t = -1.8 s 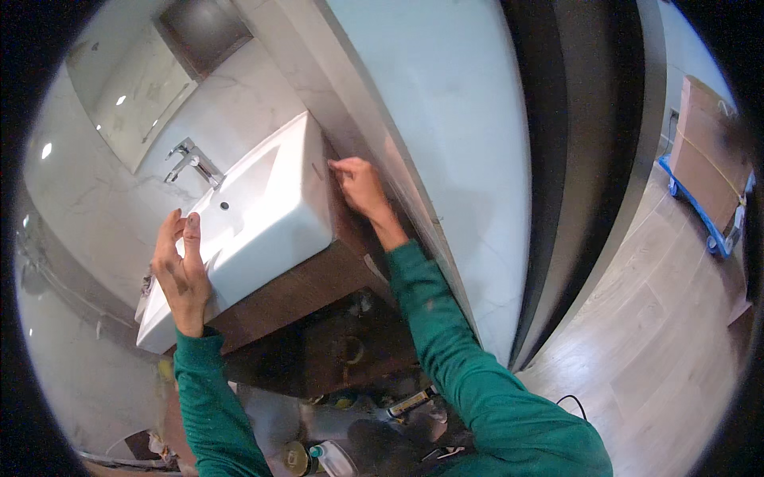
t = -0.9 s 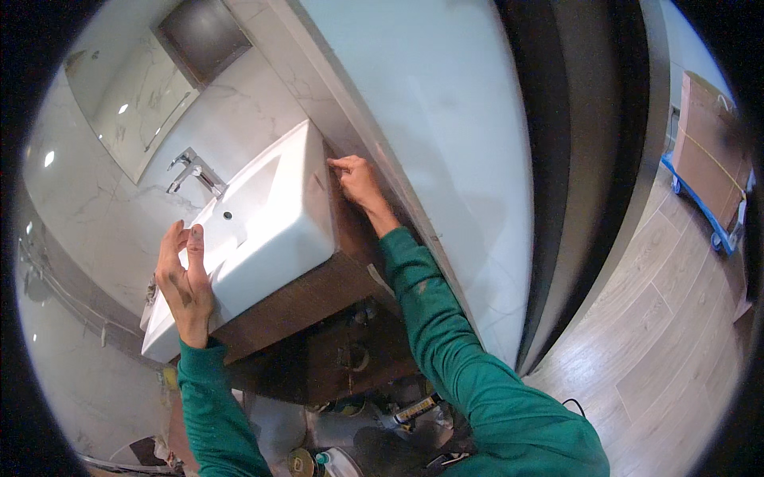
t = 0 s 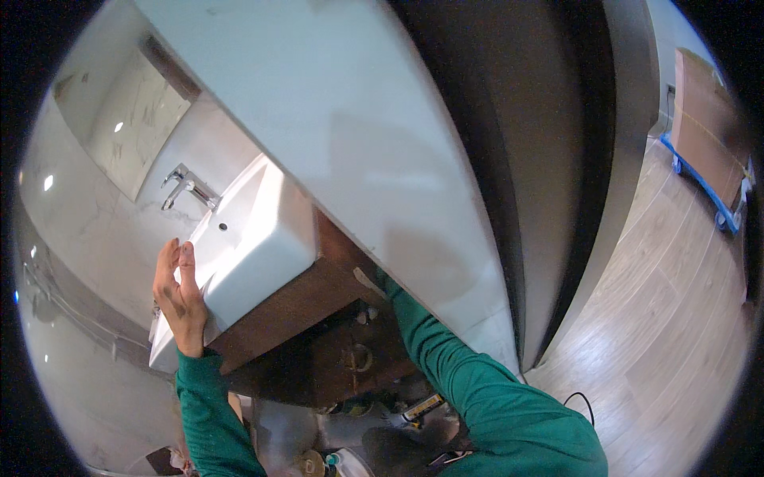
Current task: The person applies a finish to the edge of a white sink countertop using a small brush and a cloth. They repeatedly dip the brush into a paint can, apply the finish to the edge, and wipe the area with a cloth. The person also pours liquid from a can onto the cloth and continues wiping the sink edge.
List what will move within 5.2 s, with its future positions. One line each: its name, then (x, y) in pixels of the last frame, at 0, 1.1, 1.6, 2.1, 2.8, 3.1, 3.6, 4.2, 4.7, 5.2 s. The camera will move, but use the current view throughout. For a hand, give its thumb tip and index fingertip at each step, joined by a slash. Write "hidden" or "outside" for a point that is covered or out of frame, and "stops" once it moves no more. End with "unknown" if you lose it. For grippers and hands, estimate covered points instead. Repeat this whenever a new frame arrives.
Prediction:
stained white cloth: hidden (335, 180) (331, 169) (328, 165) (340, 198) (347, 191) (331, 173) (331, 178) (340, 202) (328, 184)
right hand: (335, 198)/(324, 187) (328, 178)/(324, 172) (330, 170)/(320, 161) (326, 163)/(316, 155) (343, 197)/(333, 190) (339, 191)/(332, 190) (325, 170)/(319, 161) (335, 176)/(323, 164) (340, 200)/(329, 191) (331, 179)/(319, 168)

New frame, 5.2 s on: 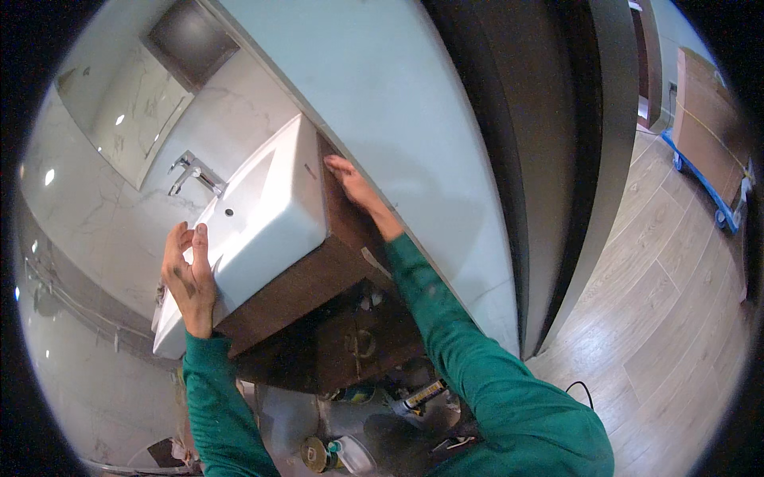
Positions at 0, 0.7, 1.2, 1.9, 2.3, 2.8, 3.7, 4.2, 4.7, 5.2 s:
stained white cloth: (334, 171) (336, 186) (337, 179) (348, 209) (340, 194) (344, 209) (343, 206) (353, 232) (357, 250) (398, 384)
left hand: (198, 226)/(183, 222) (197, 225)/(180, 222) (197, 225)/(181, 223) (197, 226)/(183, 223) (198, 225)/(183, 222) (197, 225)/(181, 222) (198, 223)/(181, 222) (197, 224)/(180, 223) (195, 226)/(179, 223) (289, 338)/(286, 319)
right hand: (337, 166)/(325, 155) (344, 189)/(330, 176) (340, 179)/(329, 169) (356, 202)/(345, 199) (344, 189)/(334, 180) (349, 202)/(338, 194) (350, 195)/(337, 191) (358, 221)/(342, 217) (366, 247)/(351, 238) (428, 325)/(408, 311)

